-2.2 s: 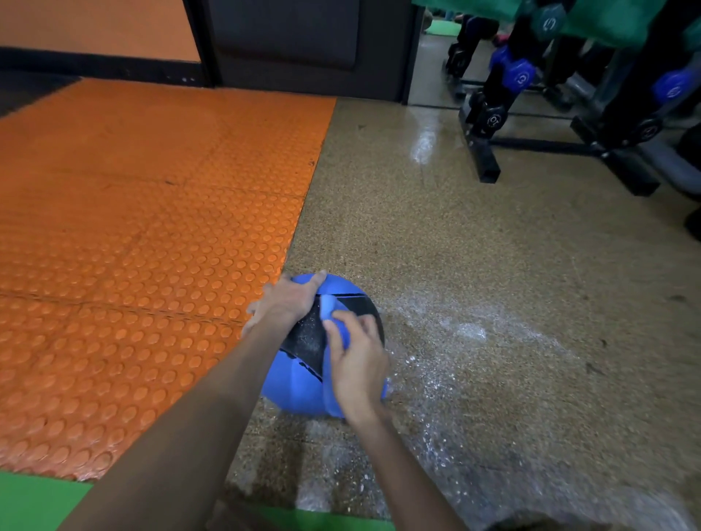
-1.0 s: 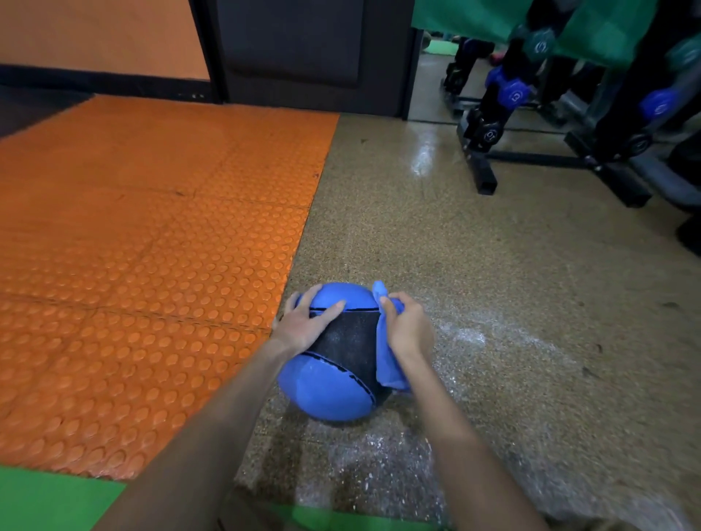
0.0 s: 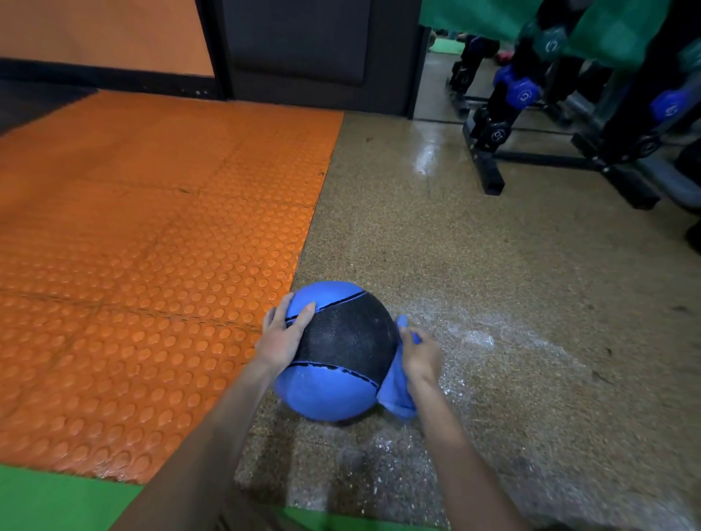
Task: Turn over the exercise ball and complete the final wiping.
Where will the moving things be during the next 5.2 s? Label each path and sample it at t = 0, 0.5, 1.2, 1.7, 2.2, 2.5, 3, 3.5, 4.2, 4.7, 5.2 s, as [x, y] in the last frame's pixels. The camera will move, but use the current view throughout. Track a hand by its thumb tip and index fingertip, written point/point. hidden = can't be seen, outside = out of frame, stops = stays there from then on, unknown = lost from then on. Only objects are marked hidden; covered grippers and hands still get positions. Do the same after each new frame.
blue and black medicine ball: [334, 350] [334, 352] [363, 375] [384, 403] [378, 411] [373, 407] [384, 390] [413, 360] [412, 354] [410, 344] [399, 334]
blue cleaning cloth: [399, 376] [379, 364] [401, 354] [474, 446] [505, 450] [497, 438] [438, 389] [465, 367] [449, 356] [438, 352] [430, 316]
left hand: [314, 303]/[298, 291] [322, 304]/[300, 293] [376, 351]/[352, 317] [370, 328]/[364, 313] [334, 344]/[335, 331] [329, 347]/[326, 335] [330, 350]/[324, 337] [358, 347]/[355, 326] [427, 319]/[418, 290] [411, 299]/[402, 279] [385, 288]/[380, 275]
right hand: [403, 329]/[397, 334] [382, 319]/[382, 318] [396, 307]/[398, 299] [463, 391]/[460, 388] [504, 393]/[498, 389] [494, 381]/[487, 380] [427, 348]/[428, 338] [454, 322]/[455, 311] [438, 352]/[438, 347] [425, 343]/[428, 339] [414, 297]/[418, 293]

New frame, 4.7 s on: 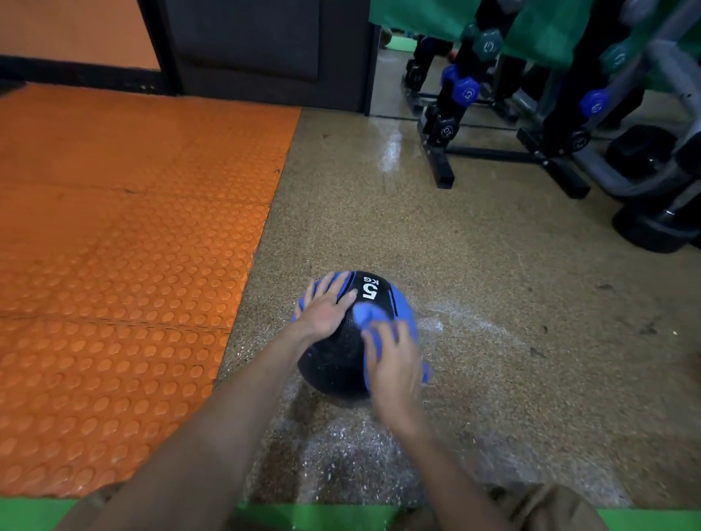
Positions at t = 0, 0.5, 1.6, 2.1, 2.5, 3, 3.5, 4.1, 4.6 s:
blue and black medicine ball: [356, 334] [347, 326] [348, 351] [361, 407] [369, 416] [368, 426] [326, 406] [278, 378] [282, 378]
blue cleaning cloth: [378, 339] [371, 306] [377, 325] [410, 407] [396, 412] [397, 397] [451, 399] [318, 375] [348, 398]
left hand: [355, 290]/[347, 272] [330, 281]/[328, 269] [338, 347]/[316, 315] [317, 340]/[309, 338] [324, 356]/[318, 342] [324, 363]/[325, 342] [257, 349]/[254, 336] [251, 322]/[257, 308] [260, 321]/[261, 305]
right hand: [366, 331]/[369, 328] [355, 288]/[361, 285] [349, 276]/[350, 272] [411, 366]/[414, 363] [364, 394]/[367, 392] [355, 361]/[359, 355] [425, 346]/[426, 353] [309, 327]/[310, 323] [357, 353]/[349, 359]

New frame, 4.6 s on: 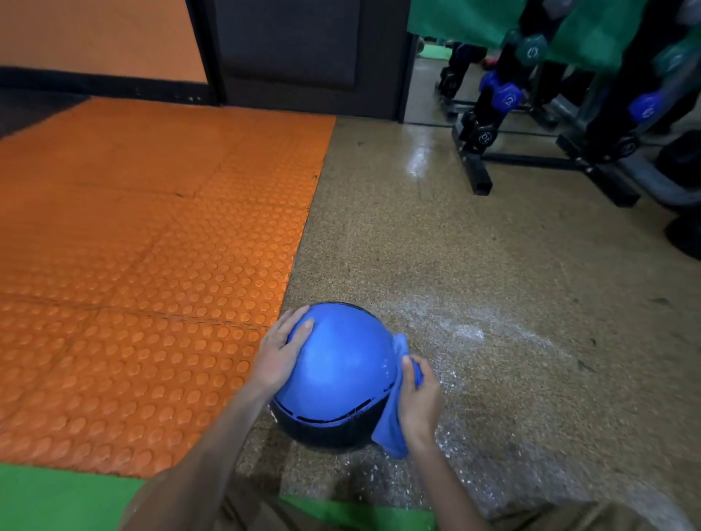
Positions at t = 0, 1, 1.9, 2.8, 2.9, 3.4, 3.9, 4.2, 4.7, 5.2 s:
blue and black medicine ball: [332, 376] [372, 371] [376, 389] [330, 378] [317, 381] [302, 380] [322, 394] [322, 402] [277, 374] [279, 376]
blue cleaning cloth: [395, 399] [426, 383] [419, 349] [350, 393] [349, 395] [327, 393] [352, 382] [431, 425] [386, 405] [310, 333]
left hand: [313, 319]/[312, 303] [363, 329]/[362, 306] [388, 392]/[344, 328] [303, 327]/[300, 313] [297, 327]/[293, 311] [262, 327]/[259, 315] [321, 359]/[308, 336] [299, 355]/[311, 325] [240, 326]/[246, 306] [248, 330]/[253, 310]
right hand: [405, 355]/[396, 360] [440, 339]/[437, 341] [401, 300]/[401, 299] [315, 373]/[319, 373] [321, 375]/[323, 370] [303, 350]/[303, 346] [324, 330]/[326, 324] [421, 370]/[417, 378] [376, 352]/[371, 358] [271, 290]/[277, 288]

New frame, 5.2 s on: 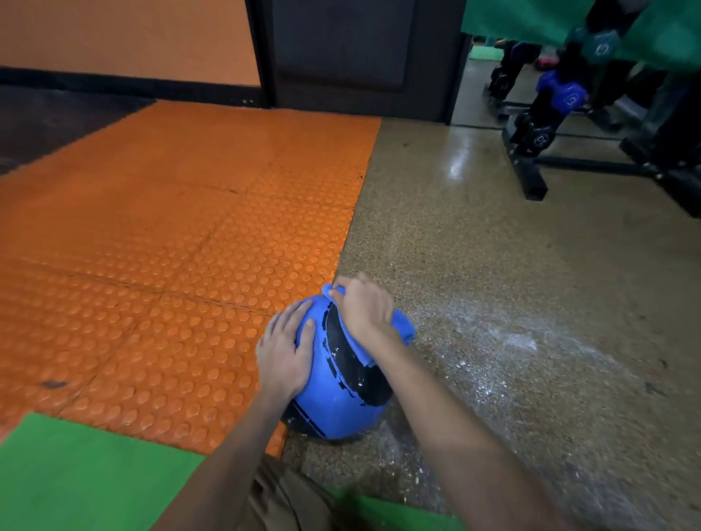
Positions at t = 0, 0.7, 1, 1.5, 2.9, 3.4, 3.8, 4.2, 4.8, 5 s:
blue and black medicine ball: [334, 368] [335, 361] [334, 361] [330, 357] [321, 360] [332, 352] [339, 338] [371, 308] [388, 305] [393, 317]
blue cleaning cloth: [364, 328] [363, 368] [387, 355] [389, 354] [380, 347] [382, 375] [376, 350] [446, 325] [454, 337] [448, 324]
left hand: [309, 320]/[310, 301] [312, 305]/[318, 291] [313, 308]/[317, 292] [308, 308]/[306, 293] [302, 300]/[308, 292] [316, 281]/[319, 279] [326, 264]/[318, 274] [346, 271]/[330, 262] [388, 300]/[341, 296] [368, 270]/[343, 262]
right hand: [329, 283]/[333, 282] [351, 360]/[350, 356] [393, 304]/[391, 311] [392, 305]/[389, 311] [375, 299]/[373, 305] [384, 355]/[380, 351] [367, 340]/[364, 337] [458, 281]/[452, 283] [464, 294]/[460, 293] [452, 283]/[450, 277]

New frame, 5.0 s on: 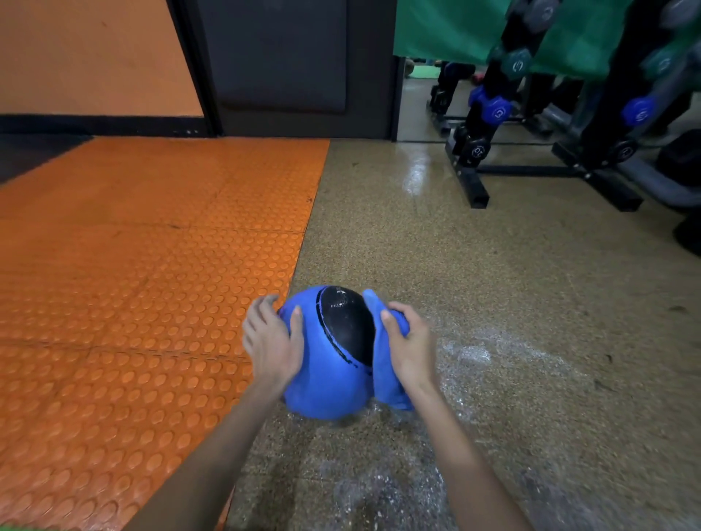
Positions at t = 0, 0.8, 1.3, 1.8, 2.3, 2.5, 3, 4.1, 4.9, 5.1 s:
blue and black medicine ball: [331, 353] [332, 377] [329, 373] [322, 369] [304, 397] [294, 409] [264, 432] [266, 441] [261, 434] [254, 424]
blue cleaning cloth: [387, 354] [350, 390] [351, 367] [338, 348] [335, 360] [375, 403] [297, 423] [331, 387] [398, 448] [390, 442]
left hand: [298, 306]/[275, 299] [308, 341]/[302, 320] [295, 334]/[292, 314] [283, 327]/[281, 312] [251, 390]/[244, 376] [217, 388]/[218, 384] [200, 384]/[202, 368] [220, 397]/[219, 373] [208, 372]/[205, 352] [231, 368]/[226, 352]
right hand: [385, 310]/[386, 304] [339, 371]/[337, 365] [331, 354]/[329, 351] [312, 329]/[313, 332] [318, 316]/[318, 309] [372, 351]/[371, 353] [294, 376]/[295, 367] [314, 349]/[316, 346] [388, 396]/[385, 399] [379, 390]/[377, 394]

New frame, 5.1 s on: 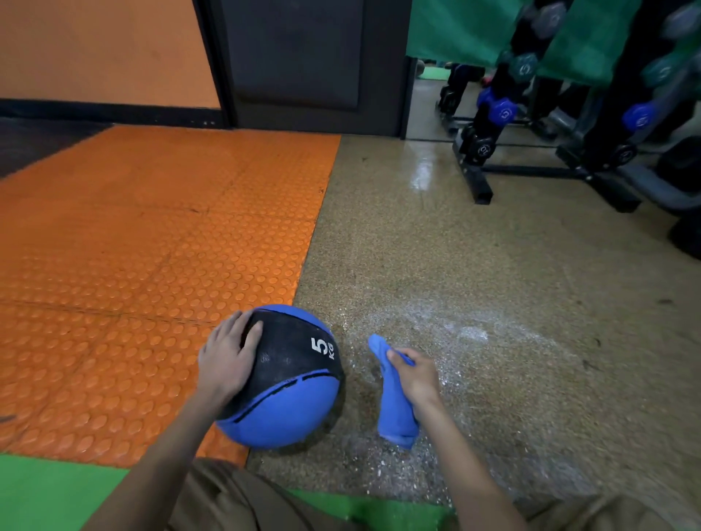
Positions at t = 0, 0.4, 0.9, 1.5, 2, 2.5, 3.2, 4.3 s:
blue and black medicine ball: [276, 376] [286, 372] [287, 374] [295, 376] [340, 372] [427, 373] [437, 368] [417, 366]
blue cleaning cloth: [395, 396] [329, 366] [327, 351] [367, 412] [408, 375] [517, 390] [510, 380] [458, 359]
left hand: [258, 325]/[252, 313] [297, 323]/[287, 309] [291, 329]/[284, 311] [259, 331]/[260, 316] [313, 336]/[310, 322] [451, 335]/[446, 307] [458, 312]/[456, 299] [396, 310]/[398, 298]
right hand: [387, 352]/[385, 355] [325, 326]/[326, 320] [310, 323]/[311, 318] [373, 367]/[374, 365] [422, 339]/[431, 326] [535, 354]/[533, 342] [502, 376]/[499, 358] [466, 338]/[463, 326]

